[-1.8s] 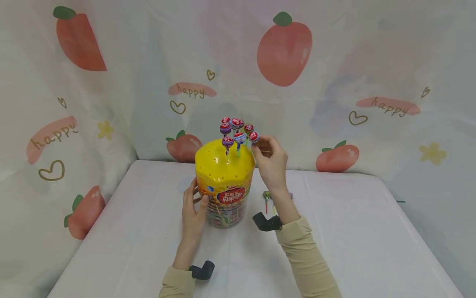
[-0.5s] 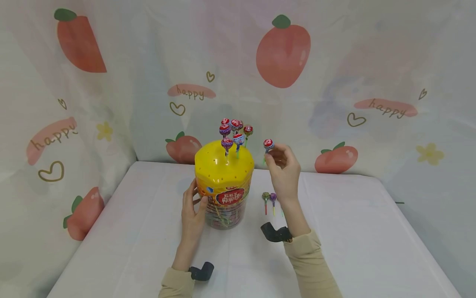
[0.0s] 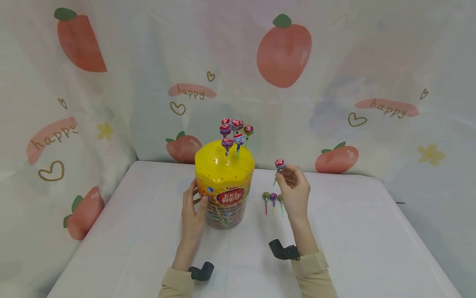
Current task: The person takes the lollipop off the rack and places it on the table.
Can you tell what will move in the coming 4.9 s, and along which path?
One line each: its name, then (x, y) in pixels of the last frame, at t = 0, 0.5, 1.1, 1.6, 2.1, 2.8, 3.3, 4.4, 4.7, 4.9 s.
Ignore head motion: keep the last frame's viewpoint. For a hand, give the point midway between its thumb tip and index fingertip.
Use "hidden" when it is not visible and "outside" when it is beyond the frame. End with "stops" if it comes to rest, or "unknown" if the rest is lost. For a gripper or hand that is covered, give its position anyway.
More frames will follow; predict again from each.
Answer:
blue and pink lollipop: (280, 166) (286, 179) (295, 186) (298, 193) (299, 197) stops
right hand: (287, 170) (294, 184) (304, 191) (307, 197) (309, 202) (309, 203) (311, 196) (286, 175) (279, 167) (274, 162)

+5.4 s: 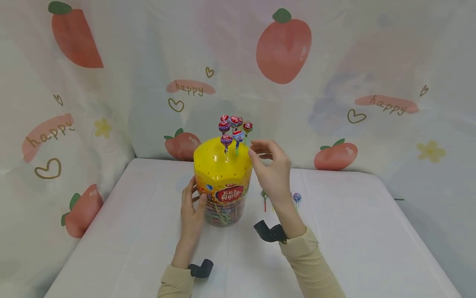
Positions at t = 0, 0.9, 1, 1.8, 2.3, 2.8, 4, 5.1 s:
blue lollipop: (238, 137) (238, 137) (238, 137) (249, 136) (277, 153) (292, 170) (310, 186) (305, 196)
right hand: (260, 147) (247, 142) (248, 142) (259, 141) (285, 157) (300, 175) (318, 190) (315, 200)

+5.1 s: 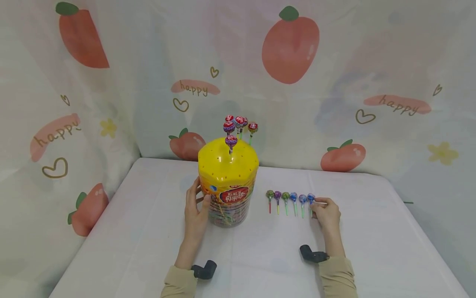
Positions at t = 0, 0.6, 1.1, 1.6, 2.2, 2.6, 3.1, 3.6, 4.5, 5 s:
purple lollipop: (231, 142) (231, 142) (231, 142) (231, 142) (231, 142) (231, 142) (231, 142) (231, 142) (231, 135) (247, 144)
right hand: (321, 202) (323, 203) (324, 197) (315, 185) (293, 168) (271, 163) (256, 156) (243, 148) (242, 140) (257, 149)

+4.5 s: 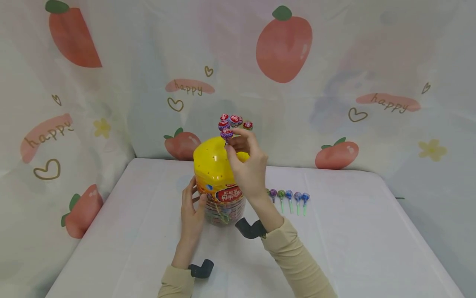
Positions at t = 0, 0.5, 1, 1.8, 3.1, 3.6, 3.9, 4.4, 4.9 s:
purple lollipop: (226, 134) (243, 143) (257, 168) (266, 197) (266, 215) stops
right hand: (237, 139) (252, 147) (266, 172) (275, 201) (278, 217) (278, 217) (279, 217) (277, 200) (274, 175)

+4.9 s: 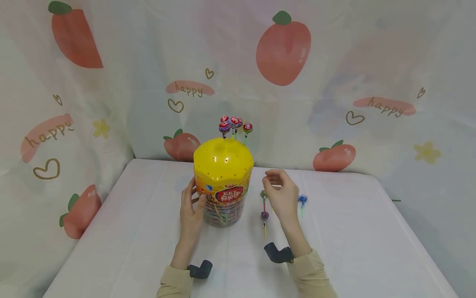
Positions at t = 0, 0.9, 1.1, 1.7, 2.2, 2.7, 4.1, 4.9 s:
green lollipop: (247, 129) (247, 129) (247, 129) (247, 129) (247, 127) (253, 123) (275, 164) (281, 194)
right hand: (273, 176) (259, 142) (258, 137) (255, 133) (256, 132) (260, 128) (281, 171) (289, 199)

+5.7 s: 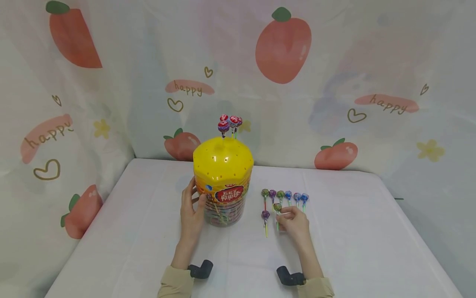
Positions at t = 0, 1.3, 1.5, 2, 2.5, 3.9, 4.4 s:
right hand: (287, 214) (285, 220) (285, 219) (286, 209) (282, 194) (247, 144) (235, 136)

